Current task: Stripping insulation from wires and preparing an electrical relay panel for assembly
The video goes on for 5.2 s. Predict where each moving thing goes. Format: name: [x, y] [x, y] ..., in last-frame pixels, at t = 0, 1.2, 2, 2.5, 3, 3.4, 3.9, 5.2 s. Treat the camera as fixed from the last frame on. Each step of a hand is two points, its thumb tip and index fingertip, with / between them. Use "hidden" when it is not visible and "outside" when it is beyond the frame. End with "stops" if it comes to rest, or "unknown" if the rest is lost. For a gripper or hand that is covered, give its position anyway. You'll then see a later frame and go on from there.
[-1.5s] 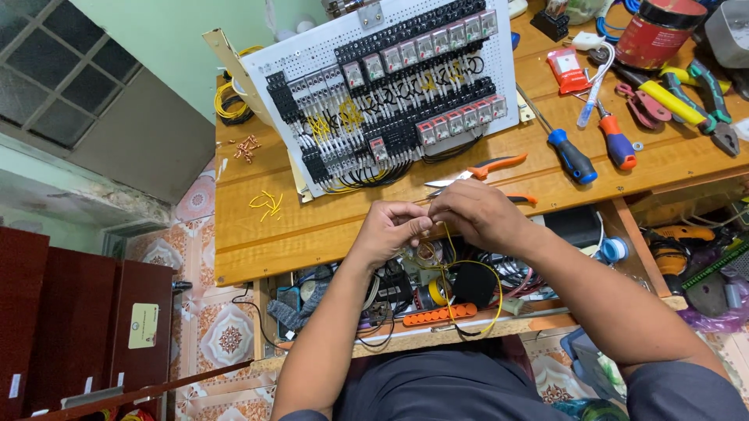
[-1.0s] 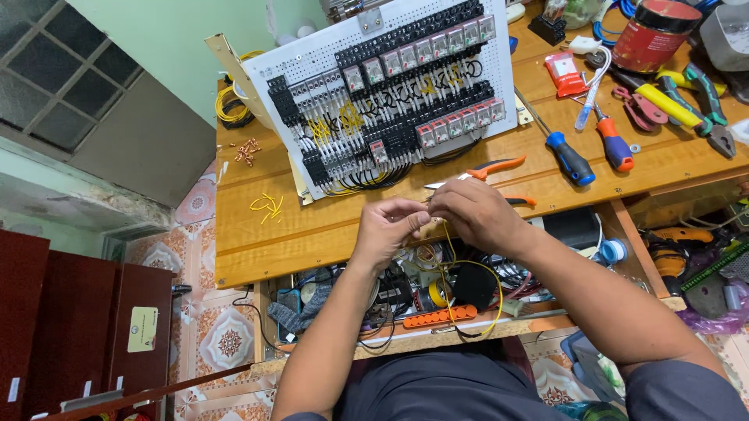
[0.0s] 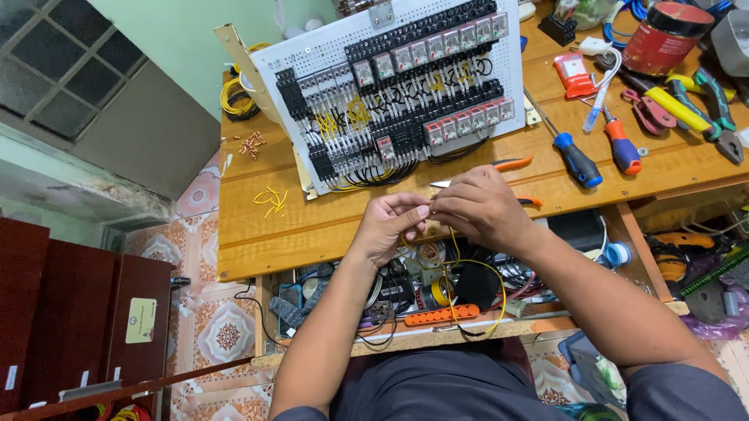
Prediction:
left hand: [429, 212]/[428, 203] [435, 211]/[441, 205] [439, 212]/[442, 207] [420, 205]/[424, 198] [422, 204]/[427, 200] [414, 199]/[419, 192] [406, 193]/[414, 188] [427, 209]/[429, 209]
right hand: [435, 213]/[432, 207] [441, 204]/[441, 204] [441, 204]/[445, 211] [574, 245]/[549, 215] [513, 316]/[509, 308] [516, 330]/[509, 323] [528, 362]/[517, 360] [440, 190]/[435, 184]

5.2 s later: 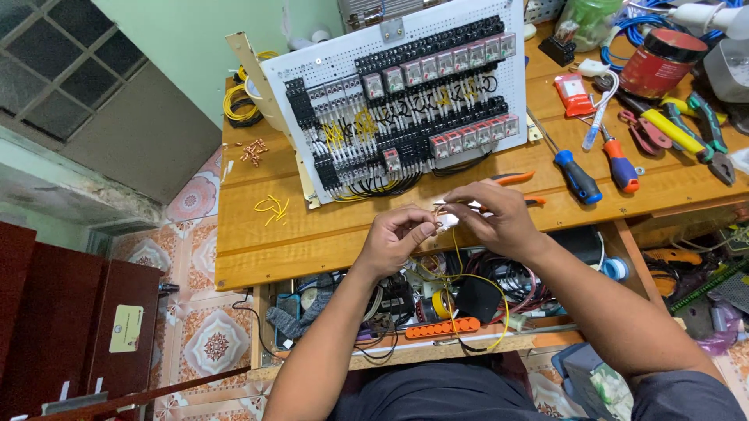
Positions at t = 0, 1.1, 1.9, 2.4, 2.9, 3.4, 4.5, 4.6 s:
left hand: [434, 223]/[437, 223] [409, 200]/[410, 201] [419, 207]/[423, 202] [423, 210]/[426, 205] [421, 210]/[423, 207] [419, 213]/[424, 210] [432, 223]/[431, 217] [433, 222]/[432, 217]
right hand: [448, 205]/[444, 198] [428, 228]/[431, 190] [440, 207]/[435, 203] [434, 218]/[431, 213] [432, 218]/[430, 213] [431, 221]/[429, 217] [431, 214]/[428, 209] [433, 213]/[429, 209]

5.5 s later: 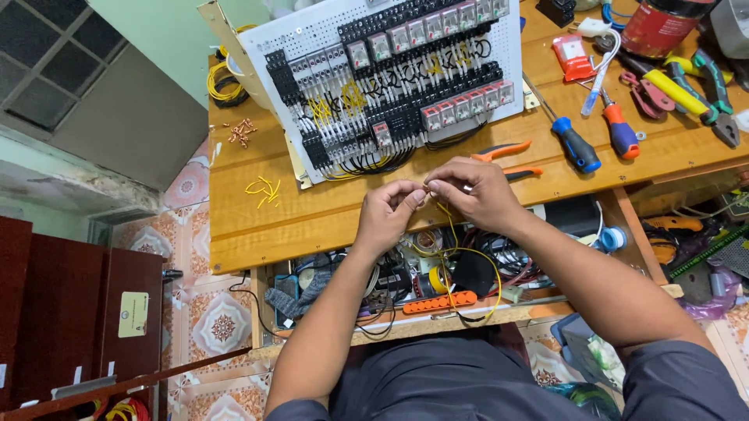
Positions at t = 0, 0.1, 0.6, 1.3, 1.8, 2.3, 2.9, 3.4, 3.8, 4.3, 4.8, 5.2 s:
left hand: [423, 190]/[426, 187] [422, 190]/[426, 186] [429, 195]/[428, 189] [419, 192]/[422, 186] [425, 198]/[427, 196] [410, 188]/[412, 187] [433, 204]/[436, 203] [422, 194]/[423, 190] [419, 187]/[423, 187] [434, 201]/[437, 194] [438, 197]/[439, 193] [400, 177]/[407, 176]
right hand: [430, 183]/[425, 178] [429, 184]/[423, 179] [430, 188]/[423, 182] [430, 193]/[423, 188] [428, 190]/[425, 189] [422, 218]/[419, 196] [437, 186]/[438, 179] [431, 194]/[430, 192] [432, 190]/[433, 195] [438, 178]/[437, 178] [435, 177]/[438, 185] [473, 193]/[471, 147]

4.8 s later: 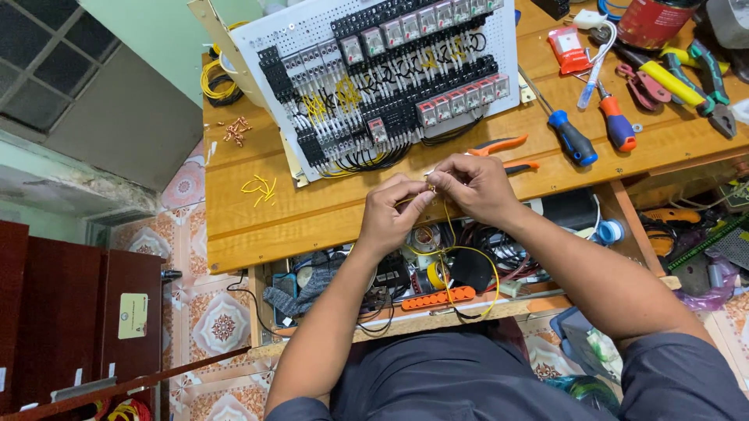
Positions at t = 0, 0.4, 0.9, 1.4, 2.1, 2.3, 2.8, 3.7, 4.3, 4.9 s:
long yellow wire: [467, 248] [463, 243] [456, 241] [463, 240] [475, 238] [475, 237] [465, 240] [501, 239] [518, 299] [496, 338]
orange-handled wire strippers: [482, 154] [478, 161] [474, 142] [452, 178] [468, 174] [466, 173] [461, 177] [462, 177] [454, 205] [446, 239]
left hand: [433, 192]/[435, 188] [395, 173]/[403, 172] [371, 167]/[380, 168] [392, 167]/[406, 175] [425, 163]/[434, 171] [428, 165]/[436, 172] [420, 161]/[430, 166] [438, 156]/[442, 184] [435, 189]/[435, 221] [422, 221]/[428, 251]
right hand: [430, 172]/[433, 180] [469, 187]/[466, 141] [474, 153]/[463, 130] [446, 193]/[438, 180] [450, 181]/[437, 142] [451, 181]/[438, 146] [445, 187]/[439, 151] [448, 190]/[438, 175] [443, 223]/[425, 196] [440, 250]/[432, 222]

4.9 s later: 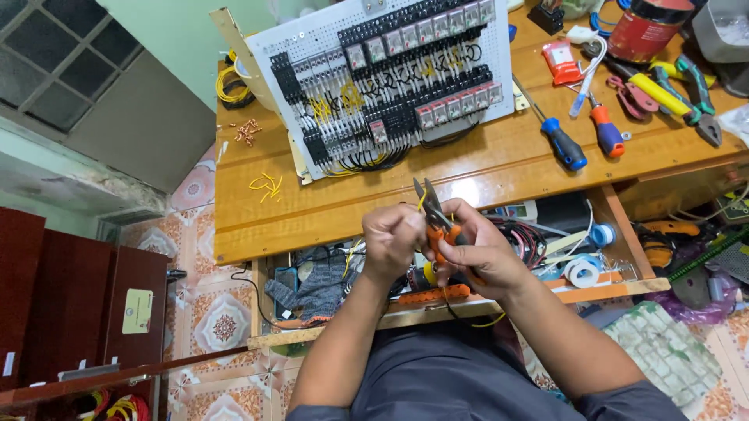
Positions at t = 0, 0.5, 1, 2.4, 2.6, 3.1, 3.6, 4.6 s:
long yellow wire: [486, 324] [498, 259] [420, 256] [484, 245] [487, 247] [477, 243] [467, 241] [358, 256]
orange-handled wire strippers: [441, 232] [530, 181] [442, 239] [455, 196] [450, 195] [447, 187] [460, 175] [302, 210]
left hand: [419, 214]/[424, 242] [471, 278]/[475, 279] [401, 220]/[407, 244] [428, 173]/[432, 197] [423, 171]/[427, 198] [455, 179]/[418, 199] [437, 175]/[399, 199] [231, 251]/[232, 277]
right hand: [435, 243]/[430, 218] [507, 182]/[496, 178] [432, 253]/[421, 224] [441, 218]/[428, 180] [440, 222]/[429, 180] [437, 224]/[426, 185] [450, 206]/[439, 173] [314, 231]/[292, 225]

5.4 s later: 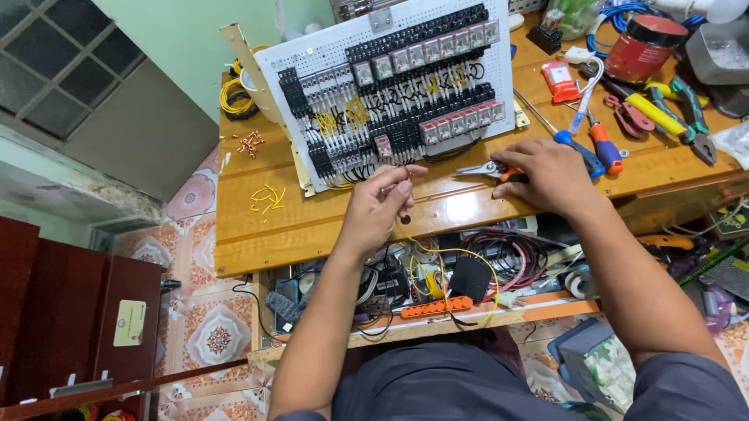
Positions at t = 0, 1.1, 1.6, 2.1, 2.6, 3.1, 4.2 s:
left hand: [405, 182]/[419, 169] [397, 181]/[400, 178] [418, 198]/[423, 198] [426, 198]/[429, 200] [412, 185]/[413, 187] [419, 199]/[421, 199] [424, 198]/[419, 200]
right hand: [494, 193]/[496, 158] [493, 157]/[491, 144] [432, 191]/[427, 188] [440, 182]/[432, 187] [422, 193]/[417, 186] [432, 190]/[429, 189] [428, 197]/[428, 195]

